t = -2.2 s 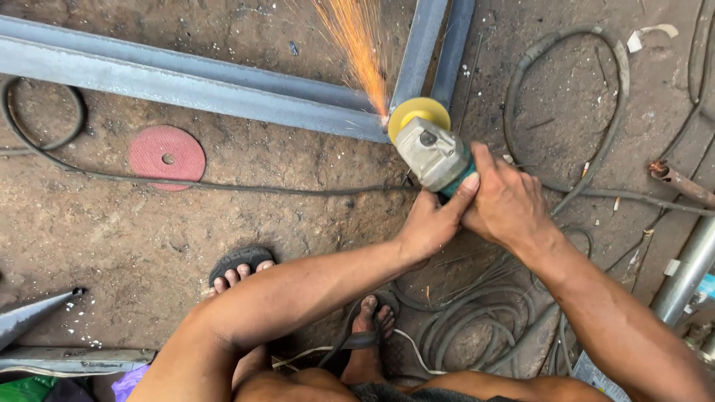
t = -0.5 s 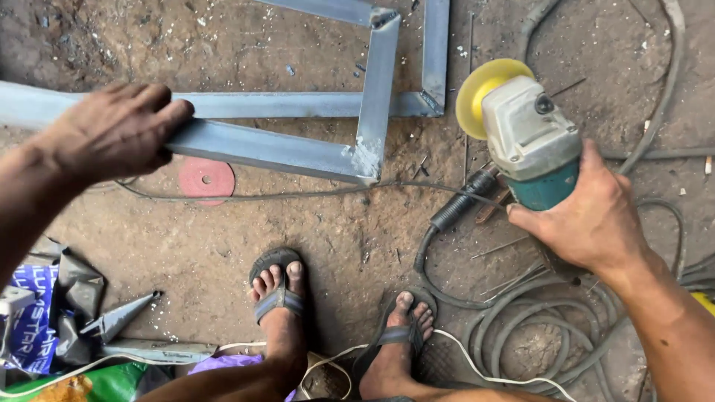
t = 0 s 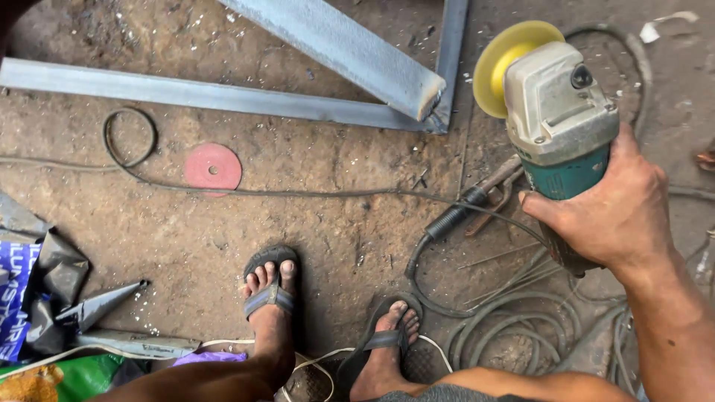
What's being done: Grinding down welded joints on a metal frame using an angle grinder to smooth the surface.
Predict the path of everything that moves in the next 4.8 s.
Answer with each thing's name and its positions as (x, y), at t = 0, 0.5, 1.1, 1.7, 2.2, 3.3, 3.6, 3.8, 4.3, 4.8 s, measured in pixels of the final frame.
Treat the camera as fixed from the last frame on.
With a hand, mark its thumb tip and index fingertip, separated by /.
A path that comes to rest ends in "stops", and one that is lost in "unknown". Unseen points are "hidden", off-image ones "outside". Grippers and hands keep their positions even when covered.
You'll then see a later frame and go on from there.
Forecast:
teal angle grinder with yellow disc: (563, 162) (544, 138) (490, 151) (507, 152) (495, 150) (493, 131) (498, 129) (491, 144) (504, 153) (464, 207)
welded rectangular steel frame: (231, 48) outside outside outside outside outside outside outside outside outside
right hand: (529, 198)/(598, 129) (511, 183)/(577, 96) (476, 198)/(517, 100) (485, 184)/(534, 119) (479, 185)/(525, 111) (467, 169)/(522, 100) (472, 163)/(529, 99) (470, 175)/(519, 107) (474, 190)/(518, 129) (462, 204)/(439, 198)

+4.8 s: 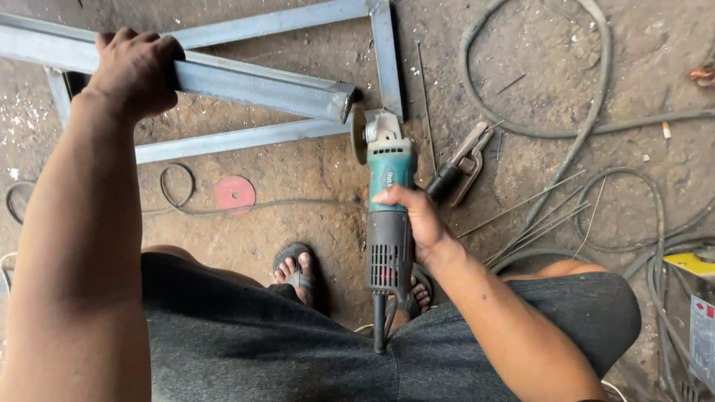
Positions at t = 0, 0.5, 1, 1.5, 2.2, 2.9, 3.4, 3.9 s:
teal angle grinder with yellow disc: (390, 199) (379, 185) (380, 180) (378, 188) (375, 191) (357, 194) (409, 154) (397, 172)
welded rectangular steel frame: (179, 69) (175, 71) (180, 75) (184, 74) (183, 75) (188, 72) (191, 77) (194, 72)
left hand: (158, 89)/(172, 61) (155, 87)/(168, 60) (154, 87)/(168, 62) (157, 91)/(168, 60) (154, 91)/(168, 61) (156, 91)/(173, 60) (171, 98)/(178, 69) (161, 81)/(178, 64)
right hand: (380, 197)/(373, 196) (372, 178)/(361, 184) (374, 178)/(362, 187) (370, 185)/(360, 192) (366, 191)/(360, 192) (346, 199)/(343, 197) (384, 179)/(395, 155) (383, 202)/(404, 164)

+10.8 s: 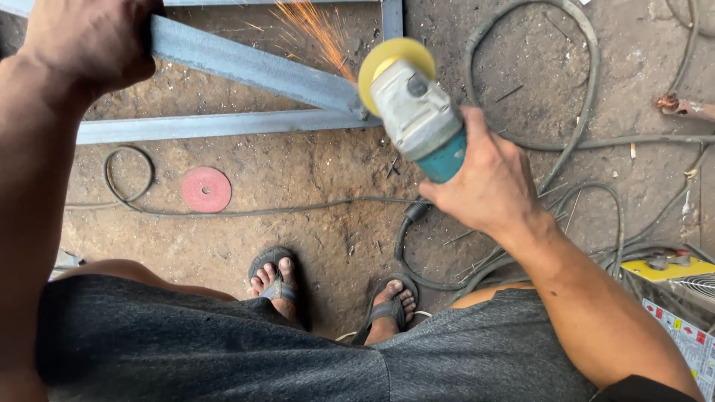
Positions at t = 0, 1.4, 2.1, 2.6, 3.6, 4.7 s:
teal angle grinder with yellow disc: (436, 151) (418, 210) (405, 199) (404, 195) (396, 195) (393, 198)
welded rectangular steel frame: (184, 45) (161, 14) (153, 24) (158, 26) (161, 20) (161, 33)
left hand: (128, 31)/(138, 27) outside (120, 7)/(128, 11) (124, 12)/(134, 6) (128, 13)/outside (131, 26)/(134, 4)
right hand: (425, 183)/(454, 115) (419, 200)/(389, 195) (403, 197)/(382, 198) (400, 191)/(377, 188) (392, 192)/(374, 198) (382, 196)/(377, 193)

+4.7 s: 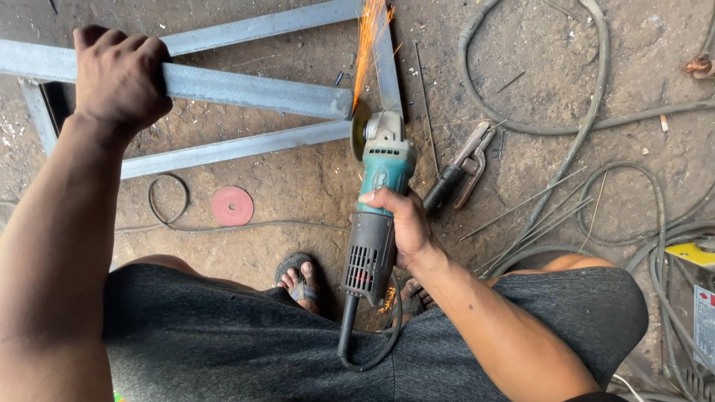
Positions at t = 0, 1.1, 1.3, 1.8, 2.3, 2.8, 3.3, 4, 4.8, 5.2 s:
teal angle grinder with yellow disc: (379, 199) (380, 179) (379, 183) (379, 192) (382, 202) (382, 198) (383, 201) (384, 205) (383, 201) (379, 200)
left hand: (153, 79)/(153, 61) (158, 96)/(153, 68) (158, 96)/(153, 69) (155, 107)/(150, 74) (149, 98)/(148, 76) stops
right hand: (366, 198)/(366, 196) (367, 182)/(361, 184) (369, 184)/(364, 188) (368, 189)/(362, 191) (371, 202)/(368, 207) (370, 204)/(373, 206) (371, 204)/(372, 204) (373, 209)/(374, 211) (370, 204)/(372, 205) (368, 204)/(369, 206)

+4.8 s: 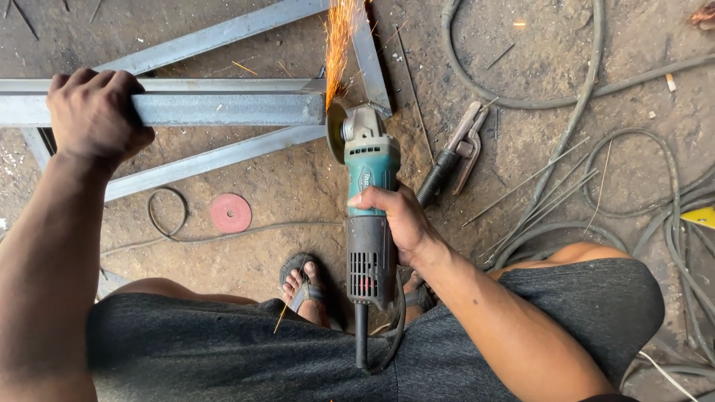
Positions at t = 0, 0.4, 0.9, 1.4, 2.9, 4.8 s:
teal angle grinder with yellow disc: (370, 199) (366, 198) (363, 202) (359, 208) (394, 181) (347, 180)
welded rectangular steel frame: (162, 104) (162, 103) (166, 104) (169, 102) (112, 131) hidden
left hand: (126, 117)/(129, 95) (131, 118)/(127, 96) (136, 122)/(126, 95) (137, 119)/(128, 89) (97, 176)/(114, 127) unknown
right hand: (355, 203)/(359, 203) (354, 203)/(357, 205) (351, 203)/(352, 204) (344, 210)/(347, 205) (366, 212)/(383, 183) (322, 197)/(343, 182)

